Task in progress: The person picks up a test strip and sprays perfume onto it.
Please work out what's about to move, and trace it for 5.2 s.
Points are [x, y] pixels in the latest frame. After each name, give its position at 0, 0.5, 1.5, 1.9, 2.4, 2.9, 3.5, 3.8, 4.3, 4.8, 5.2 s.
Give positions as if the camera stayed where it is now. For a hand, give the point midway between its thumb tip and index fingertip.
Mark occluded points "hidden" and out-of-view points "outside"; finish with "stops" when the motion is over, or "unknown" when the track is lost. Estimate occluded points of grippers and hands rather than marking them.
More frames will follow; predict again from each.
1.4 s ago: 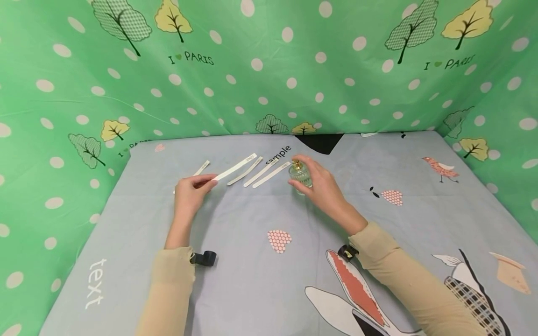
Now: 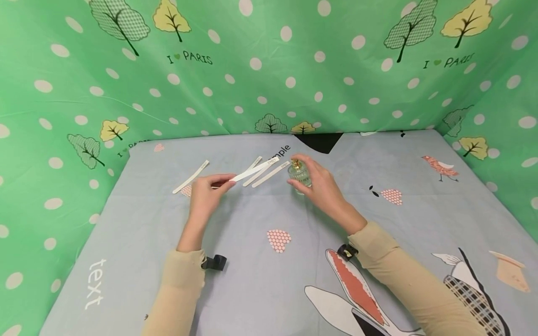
white paper test strip: [255, 169] [260, 170] [266, 170] [266, 170] [268, 169] [265, 168] [260, 164] [256, 162] [251, 160] [245, 160] [241, 160]
left hand: [230, 178] [235, 178] [241, 178] [242, 178] [242, 177] [240, 176] [234, 173] [230, 172] [226, 170] [222, 170] [218, 170]

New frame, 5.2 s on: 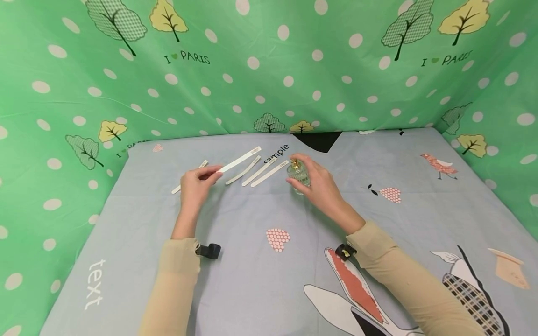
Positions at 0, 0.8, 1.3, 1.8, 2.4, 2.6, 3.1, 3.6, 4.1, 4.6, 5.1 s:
white paper test strip: [240, 160] [237, 163] [234, 166] [233, 170] stops
left hand: [217, 170] [215, 174] [213, 176] [210, 179] [205, 182] [203, 182] [198, 180] [188, 178] [181, 180] [174, 185] [173, 190]

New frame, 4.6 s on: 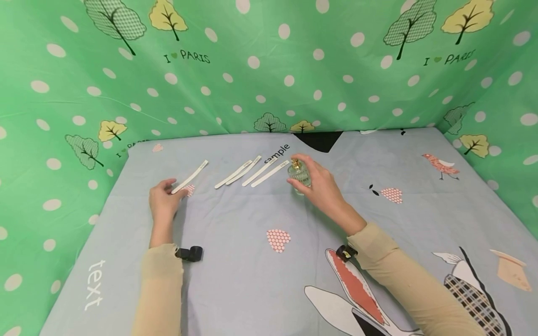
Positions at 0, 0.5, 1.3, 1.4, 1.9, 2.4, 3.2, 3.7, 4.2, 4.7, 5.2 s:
white paper test strip: [191, 178] [187, 179] [187, 172] [191, 169] [211, 161] [221, 163] [249, 164] [267, 167] [271, 171] [273, 172] [260, 163]
glass perfume bottle: [298, 174] [299, 174] [305, 173] [306, 173] [308, 171] [303, 171] [303, 172] [302, 172] [300, 171] [302, 171] [312, 167]
left hand: [174, 185] [173, 190] [173, 186] [176, 185] [194, 178] [207, 178] [230, 179] [244, 181] [249, 184] [250, 186] [241, 177]
right hand: [287, 168] [287, 168] [294, 166] [294, 166] [297, 164] [292, 166] [292, 166] [291, 166] [289, 166] [291, 166] [305, 160]

